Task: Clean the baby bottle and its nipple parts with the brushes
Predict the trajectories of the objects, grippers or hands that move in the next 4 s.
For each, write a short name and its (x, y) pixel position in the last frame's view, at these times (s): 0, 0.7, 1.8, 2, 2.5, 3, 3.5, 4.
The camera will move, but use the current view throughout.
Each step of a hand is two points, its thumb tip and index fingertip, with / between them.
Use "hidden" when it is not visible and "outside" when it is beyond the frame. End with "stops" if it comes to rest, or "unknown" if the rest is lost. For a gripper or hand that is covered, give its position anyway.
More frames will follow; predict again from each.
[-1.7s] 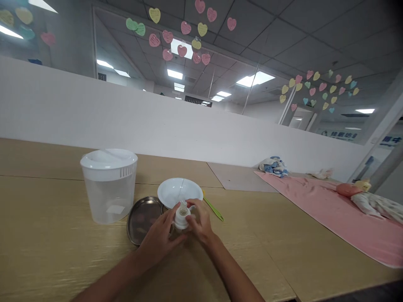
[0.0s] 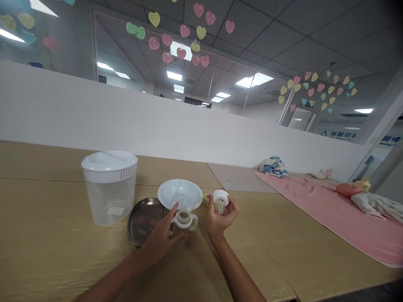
white screw collar ring: (220, 198) (219, 195) (216, 195) (216, 195) (216, 195) (212, 195) (209, 194) (192, 197)
clear silicone nipple: (220, 203) (222, 198) (221, 199) (220, 199) (220, 200) (216, 200) (209, 195) hidden
bottle straw with white weight ball: (210, 199) (203, 200) (200, 202) (199, 202) (201, 198) (197, 199) (192, 201) hidden
right hand: (212, 197)/(228, 198) (212, 191)/(221, 193) (210, 191)/(212, 193) (209, 190)/(212, 192) (210, 190)/(214, 193) (206, 190)/(211, 194) (202, 192)/(213, 191) (188, 201)/(193, 192)

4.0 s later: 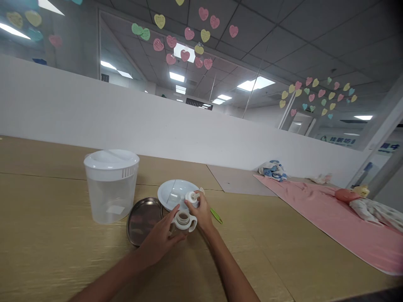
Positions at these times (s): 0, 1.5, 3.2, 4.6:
white screw collar ring: (191, 198) (195, 194) (184, 203) (184, 203)
clear pitcher with white lid: (112, 185) (112, 185) (114, 182) (129, 184)
left hand: (184, 233)/(180, 205) (171, 219)/(169, 199) (133, 189)/(91, 180) (143, 197)/(140, 182)
right hand: (188, 202)/(193, 193) (192, 200)/(196, 192) (194, 198)/(197, 193) (200, 200)/(200, 196)

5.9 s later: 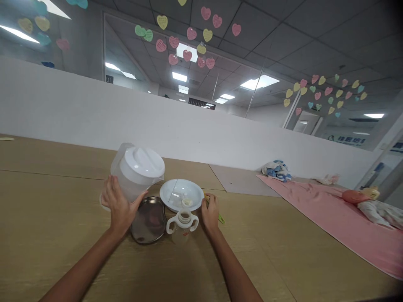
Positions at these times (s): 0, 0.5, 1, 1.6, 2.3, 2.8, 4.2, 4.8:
bottle straw with white weight ball: hidden hidden hidden (185, 200) (191, 184) (181, 169) (159, 211) (152, 222)
clear pitcher with white lid: (133, 178) (127, 180) (120, 182) stops
yellow sponge brush with green handle: (220, 217) (208, 203) (215, 194) (211, 191) (201, 190) (192, 200) (204, 188) (202, 190)
right hand: (206, 200)/(205, 195) (213, 212)/(212, 209) (217, 205)/(214, 204) (213, 203)/(211, 202) (207, 204)/(204, 200) (205, 209)/(200, 205) (214, 203)/(210, 198) (212, 203)/(209, 199)

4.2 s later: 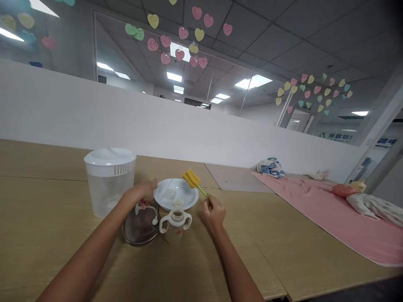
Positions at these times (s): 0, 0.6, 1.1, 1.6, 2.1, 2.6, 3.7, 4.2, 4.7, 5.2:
clear bottle cap: hidden (175, 193) (177, 169) (187, 180) (163, 181) (149, 207) (149, 211) stops
white screw collar ring: (178, 203) (178, 203) (178, 203) (178, 203) (178, 203) (178, 203) (178, 203) (178, 203) (178, 203) (184, 185)
clear silicone nipple: hidden hidden hidden hidden hidden hidden (179, 190) (153, 199) (150, 207) (146, 215)
bottle straw with white weight ball: (152, 210) (147, 224) stops
yellow sponge brush with green handle: (198, 186) (196, 188) (196, 187) (197, 191) (185, 194) (199, 186) (192, 189) (191, 191) (193, 190) (198, 188)
left hand: (148, 205)/(157, 192) (167, 196)/(177, 189) (175, 169)/(173, 164) (188, 180)/(185, 177) (158, 187)/(163, 176) (152, 206)/(152, 199) (175, 187)/(179, 185) (148, 193)/(157, 193) (162, 201)/(162, 201) (186, 190)/(184, 191)
right hand: (208, 201)/(205, 196) (207, 201)/(203, 197) (206, 202)/(203, 197) (205, 203)/(201, 197) (202, 203)/(197, 198) (208, 199)/(205, 196) (204, 202)/(200, 200) (204, 202)/(200, 200) (206, 201)/(201, 200) (209, 202)/(205, 200)

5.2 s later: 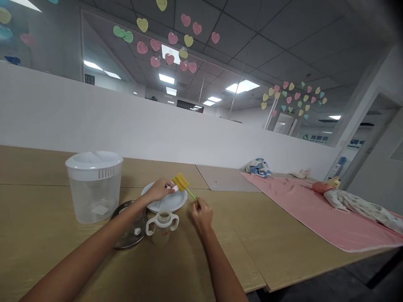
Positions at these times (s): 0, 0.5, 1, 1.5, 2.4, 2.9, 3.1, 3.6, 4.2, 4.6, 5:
baby bottle with white handles: (162, 227) (162, 227) (162, 227) (162, 227) (138, 208) (134, 209) (140, 211) (145, 180) (172, 228) (168, 224) (165, 227)
white screw collar ring: (173, 186) (130, 192) (127, 222) (122, 231) stops
clear silicone nipple: (126, 215) (122, 224) (122, 224) (122, 224) (122, 224) (122, 224) (122, 224) (122, 224) hidden hidden hidden
bottle straw with white weight ball: (134, 226) (134, 226) (134, 226) (134, 226) (134, 226) (134, 226) (134, 226) (134, 226) (134, 226) (134, 226) (131, 219)
yellow sponge brush with green handle: (187, 190) (182, 192) (181, 193) (181, 193) (177, 205) (171, 211) (162, 214) (199, 186) (192, 199) (191, 201) hidden
left hand: (175, 191)/(174, 192) (137, 196)/(131, 185) (126, 228)/(128, 220) (134, 229)/(141, 212) (148, 208)/(144, 193) (138, 208)/(152, 203) (150, 216)/(162, 210) (152, 184)/(163, 182) (174, 238)/(173, 207) (169, 227)/(164, 199) (134, 202)/(130, 210)
right hand: (197, 202)/(194, 200) (194, 205)/(191, 203) (193, 205)/(191, 204) (193, 205)/(191, 203) (189, 210)/(186, 209) (183, 210)/(190, 216) (173, 215)/(180, 217) (205, 196)/(204, 204) (197, 205)/(196, 211) (195, 205)/(194, 212) (175, 191)/(173, 191)

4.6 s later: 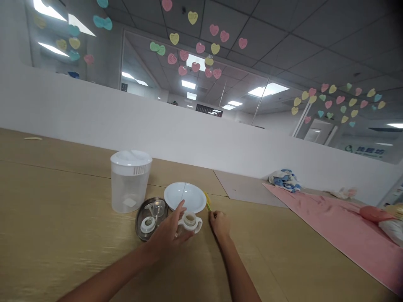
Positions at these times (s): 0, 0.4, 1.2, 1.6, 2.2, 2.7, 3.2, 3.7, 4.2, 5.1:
bottle straw with white weight ball: (156, 216) (156, 215) (156, 215) (160, 191) (171, 201) stops
thin wire straw brush: (183, 193) (183, 193) (189, 173) (197, 166) (183, 169) (181, 171) (176, 176) (172, 185) (162, 185) (172, 188)
left hand: (189, 229)/(185, 201) (157, 200)/(153, 206) (160, 204)/(157, 211) (164, 193)/(161, 194) (174, 202)/(174, 203) (174, 201)/(176, 205) (174, 201)/(174, 208) (173, 201)/(176, 205) stops
right hand: (212, 211)/(211, 218) (194, 194)/(192, 194) (189, 187)/(188, 184) (195, 181)/(196, 178) (180, 187)/(180, 184) (177, 189)/(177, 187) (179, 190)/(175, 192) (171, 197)/(170, 197) (174, 173)/(178, 192) (174, 187)/(162, 183)

